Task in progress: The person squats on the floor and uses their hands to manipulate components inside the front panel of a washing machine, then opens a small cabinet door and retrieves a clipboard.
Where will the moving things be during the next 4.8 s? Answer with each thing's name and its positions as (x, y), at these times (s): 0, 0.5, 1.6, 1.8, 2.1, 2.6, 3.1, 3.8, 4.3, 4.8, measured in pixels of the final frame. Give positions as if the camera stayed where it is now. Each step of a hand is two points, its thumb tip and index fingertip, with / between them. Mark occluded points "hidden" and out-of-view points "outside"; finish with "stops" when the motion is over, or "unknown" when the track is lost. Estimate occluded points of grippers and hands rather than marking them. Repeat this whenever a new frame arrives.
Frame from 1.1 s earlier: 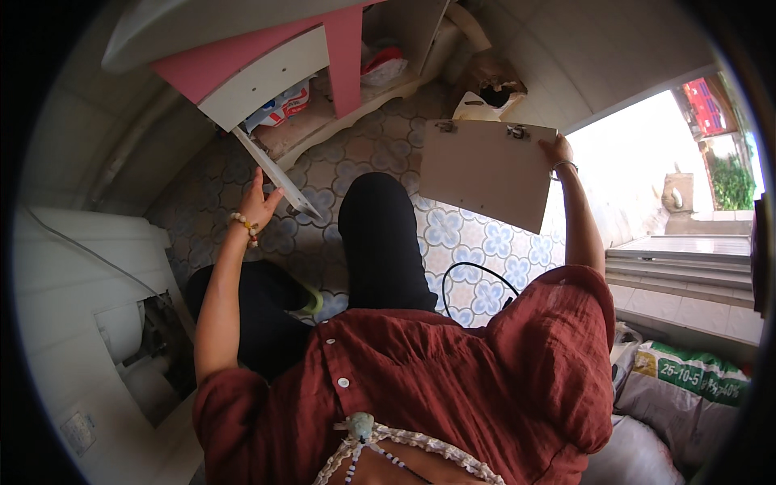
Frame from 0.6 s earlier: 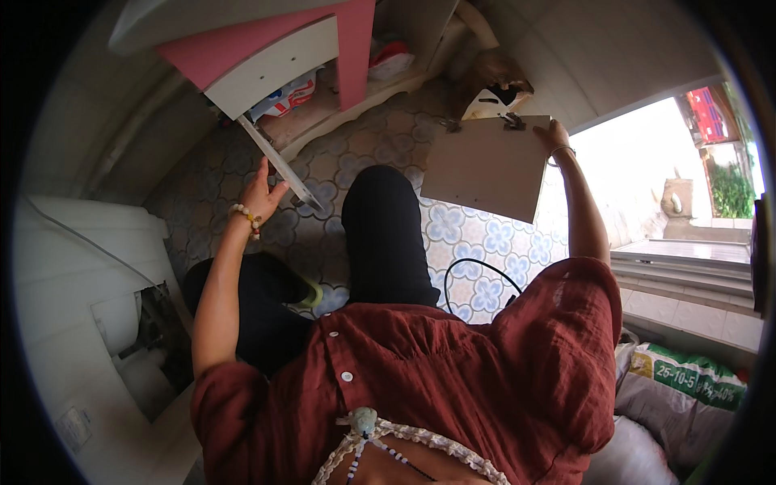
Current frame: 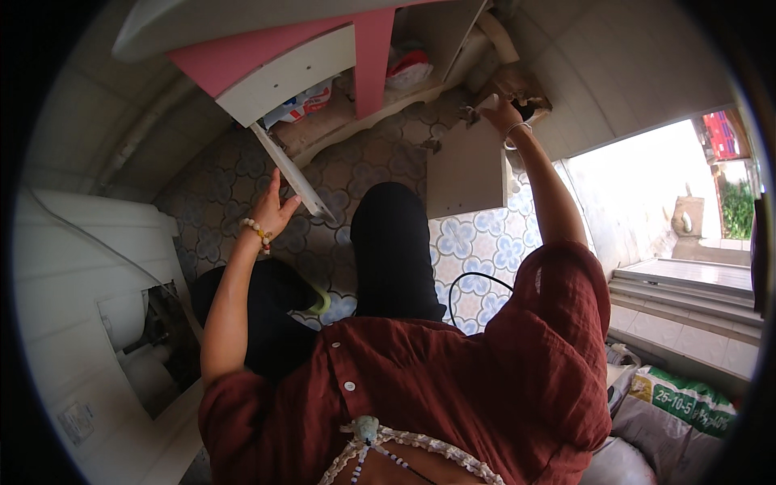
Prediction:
detached white cabinet door panel with hinges: (468, 165) (464, 159) (458, 155) (484, 167) (524, 180) (534, 151) (528, 136) (522, 133) stops
white cabinet door with metal handle: (292, 175) (292, 175) (292, 175) (292, 175) (292, 175) (292, 175) (292, 175) (321, 149) (304, 122) (303, 127)
left hand: (296, 198)/(274, 168) (403, 148)/(386, 108) (462, 178)/(454, 178) (486, 190)/(478, 191) (532, 218)/(519, 185) (392, 162)/(400, 125) (288, 208)/(276, 173) (333, 137)/(332, 123) (329, 105)/(325, 96) (280, 211)/(281, 184)
right hand: (481, 111)/(493, 101) (492, 130)/(478, 133) (440, 208)/(434, 207) (462, 219)/(458, 218) (492, 220)/(490, 215) (509, 175)/(508, 172) (513, 169)/(497, 168) (482, 160)/(475, 159) (468, 149)/(460, 148) (417, 163)/(408, 156)

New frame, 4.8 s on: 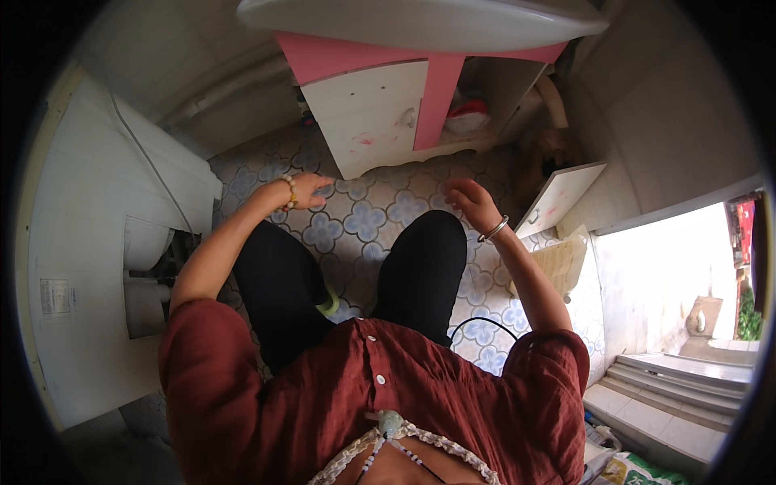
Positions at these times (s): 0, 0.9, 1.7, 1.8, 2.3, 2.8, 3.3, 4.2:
left hand: (322, 203)/(330, 180) (249, 280)/(257, 278) (259, 303)/(265, 295) (251, 309)/(257, 300) (194, 207)/(202, 206) (379, 189)/(381, 192) (505, 211)/(493, 214) (681, 277)/(671, 273)
right hand: (452, 193)/(447, 186) (410, 226)/(405, 219) (386, 284)/(390, 283) (375, 299)/(380, 302) (477, 264)/(473, 276) (527, 405)/(522, 401) (602, 425)/(593, 413) (696, 354)/(689, 352)

